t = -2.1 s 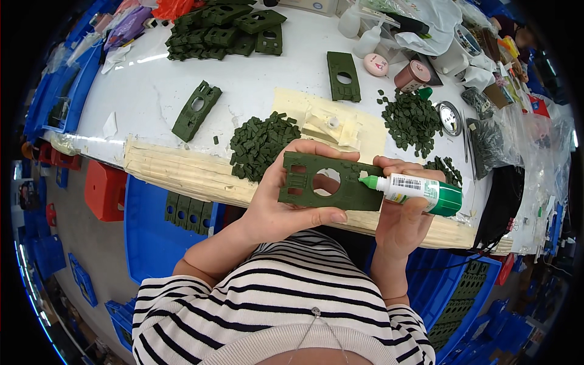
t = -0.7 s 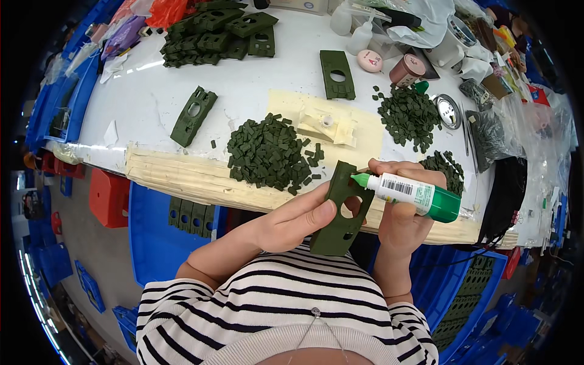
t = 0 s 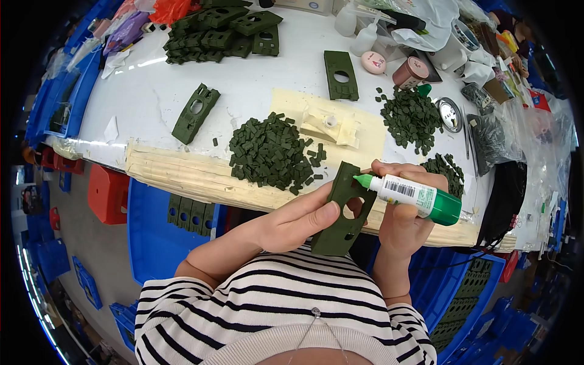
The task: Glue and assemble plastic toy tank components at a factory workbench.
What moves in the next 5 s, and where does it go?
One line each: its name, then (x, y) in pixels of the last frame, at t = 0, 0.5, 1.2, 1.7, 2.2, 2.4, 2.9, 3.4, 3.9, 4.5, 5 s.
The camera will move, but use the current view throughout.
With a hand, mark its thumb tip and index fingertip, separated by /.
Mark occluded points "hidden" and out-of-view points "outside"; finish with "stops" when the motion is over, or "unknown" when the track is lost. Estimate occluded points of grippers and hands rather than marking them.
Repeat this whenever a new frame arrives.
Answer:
white and green glue bottle: (409, 197) (408, 199) (407, 197) (423, 195) (426, 197) (425, 196) stops
left hand: (334, 205)/(358, 182) (333, 199)/(355, 174) (333, 202)/(355, 175) (330, 191)/(356, 174) (327, 193)/(354, 175) (328, 194)/(354, 174) (327, 193)/(353, 174) (324, 188)/(354, 176) (327, 197)/(354, 175) (325, 193)/(353, 176) (324, 185)/(355, 177)

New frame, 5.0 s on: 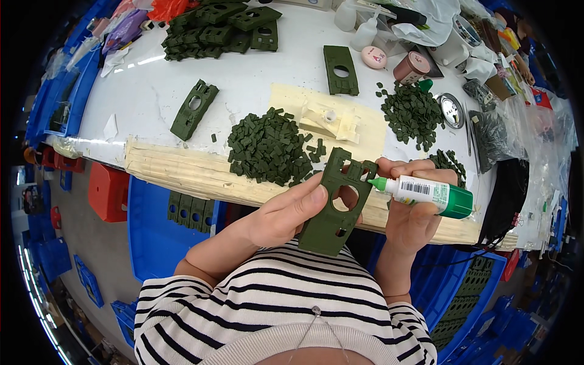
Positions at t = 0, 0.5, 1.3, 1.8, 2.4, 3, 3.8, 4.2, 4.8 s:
white and green glue bottle: (422, 192) (423, 192) (440, 189) (465, 185) (508, 236) (492, 201) (530, 224) (514, 252) (501, 231)
green plastic tank hull: (338, 202) (337, 202) (144, 119) (166, 113) (171, 115) (179, 118) stops
white tissue: hidden hidden hidden hidden hidden hidden (487, 196) (487, 196) (497, 183)
left hand: (323, 180)/(356, 173) (323, 180)/(356, 173) (132, 114)/(150, 105) (154, 103)/(155, 104) (329, 109)/(327, 86) (364, 273)/(366, 242) (481, 181)/(478, 174) (474, 173)/(473, 167) (504, 167)/(502, 159)
right hand: (432, 213)/(418, 169) (432, 211)/(419, 170) (466, 202)/(438, 177) (481, 198)/(466, 171) (513, 252)/(509, 227) (501, 203)/(485, 191) (536, 233)/(529, 201) (518, 264)/(517, 235) (506, 241)/(502, 221)

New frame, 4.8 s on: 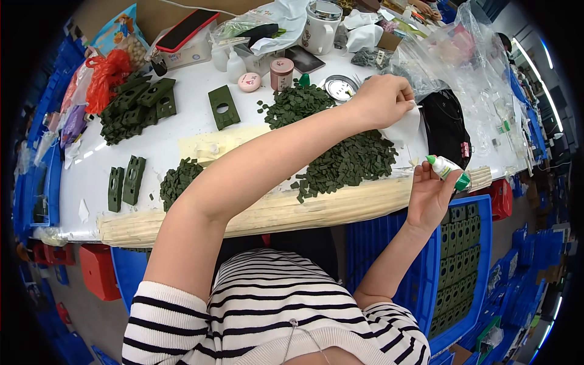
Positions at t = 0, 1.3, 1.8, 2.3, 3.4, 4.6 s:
white and green glue bottle: (447, 170) (336, 133) (361, 119) (391, 108) (443, 139) (442, 179)
white tissue: (407, 126) (291, 163) (319, 123) (345, 110) (379, 129) (388, 169)
left hand: (411, 107)/(406, 101) (294, 137)/(296, 126) (325, 157)/(309, 140) (339, 147)/(336, 147) (334, 160)/(332, 134) (342, 147)/(351, 139)
right hand: (458, 176)/(443, 160) (353, 132)/(336, 120) (385, 123)/(362, 101) (414, 113)/(382, 94) (472, 166)/(446, 118) (467, 203)/(439, 160)

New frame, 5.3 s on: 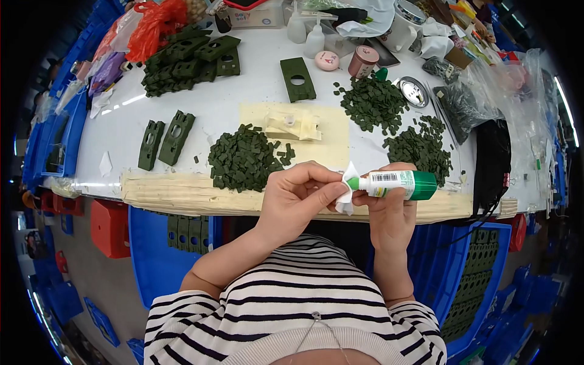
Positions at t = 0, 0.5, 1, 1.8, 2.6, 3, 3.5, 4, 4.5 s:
white and green glue bottle: (392, 183) (386, 182) (388, 183) (363, 173) (341, 168) (341, 168) (341, 168) (341, 168) (365, 174)
white tissue: (348, 189) (350, 190) (356, 198) (316, 218) (406, 207) (486, 160) (471, 160) (469, 168) (469, 168)
left hand: (339, 189)/(344, 181) (345, 186)/(343, 183) (353, 190)/(356, 191) (301, 204)/(314, 213) (338, 211)/(349, 189) (306, 209)/(315, 203) (313, 212)/(321, 206) (183, 155)/(176, 154) (182, 165)/(162, 162)
right hand: (403, 188)/(386, 170) (405, 184)/(381, 174) (410, 184)/(381, 173) (358, 179)/(361, 156) (435, 200)/(439, 183) (481, 180)/(488, 170) (462, 172)/(462, 161) (374, 177)/(338, 163) (364, 178)/(364, 161)

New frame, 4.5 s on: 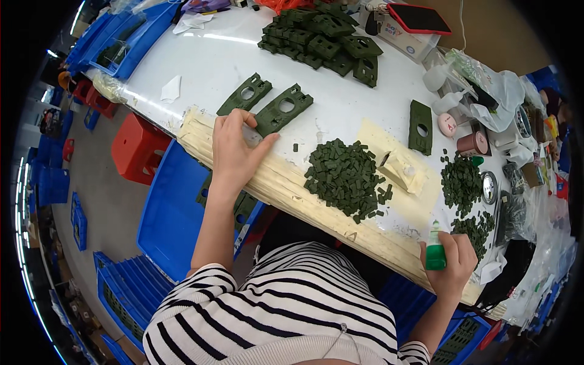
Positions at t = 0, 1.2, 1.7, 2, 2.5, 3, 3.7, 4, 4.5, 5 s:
white and green glue bottle: (435, 245) (491, 360) (463, 254) (459, 250) (460, 249) (457, 247) stops
green plastic tank hull: (360, 47) (416, 186) (408, 228) (400, 219) (402, 221) (402, 220) (403, 219) (402, 219) (402, 217) (400, 226)
left hand: (271, 140)/(252, 126) (394, 204)/(430, 141) (393, 253)/(410, 176) (394, 243)/(404, 184) (394, 245)/(408, 193) unknown
right hand: (431, 245)/(443, 235) outside/(491, 344) (474, 271)/(463, 237) (471, 265)/(460, 235) (466, 263)/(461, 233) (460, 261)/(460, 232) unknown

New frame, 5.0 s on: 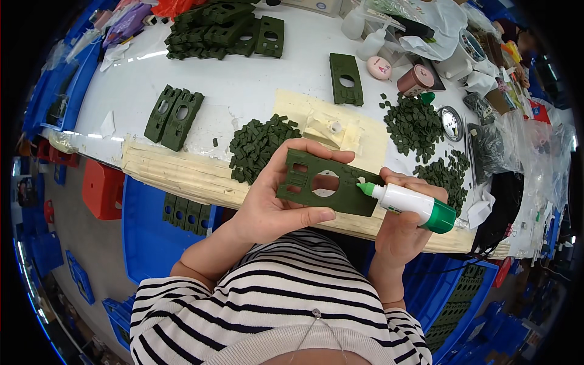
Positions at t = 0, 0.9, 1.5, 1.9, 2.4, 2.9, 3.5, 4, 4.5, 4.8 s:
white and green glue bottle: (409, 203) (420, 206) (401, 207) (401, 208) (400, 207) (398, 208) (397, 210) (420, 206) stops
green plastic tank hull: (331, 193) (334, 210) (341, 224) (341, 224) (339, 224) stops
right hand: (412, 219)/(412, 184) (437, 229)/(422, 183) (404, 231)/(404, 184) (403, 234)/(405, 185) (403, 231)/(404, 185) (402, 232)/(403, 186) (398, 232)/(401, 188) (444, 225)/(419, 183) (435, 230)/(421, 184) (435, 229)/(419, 184)

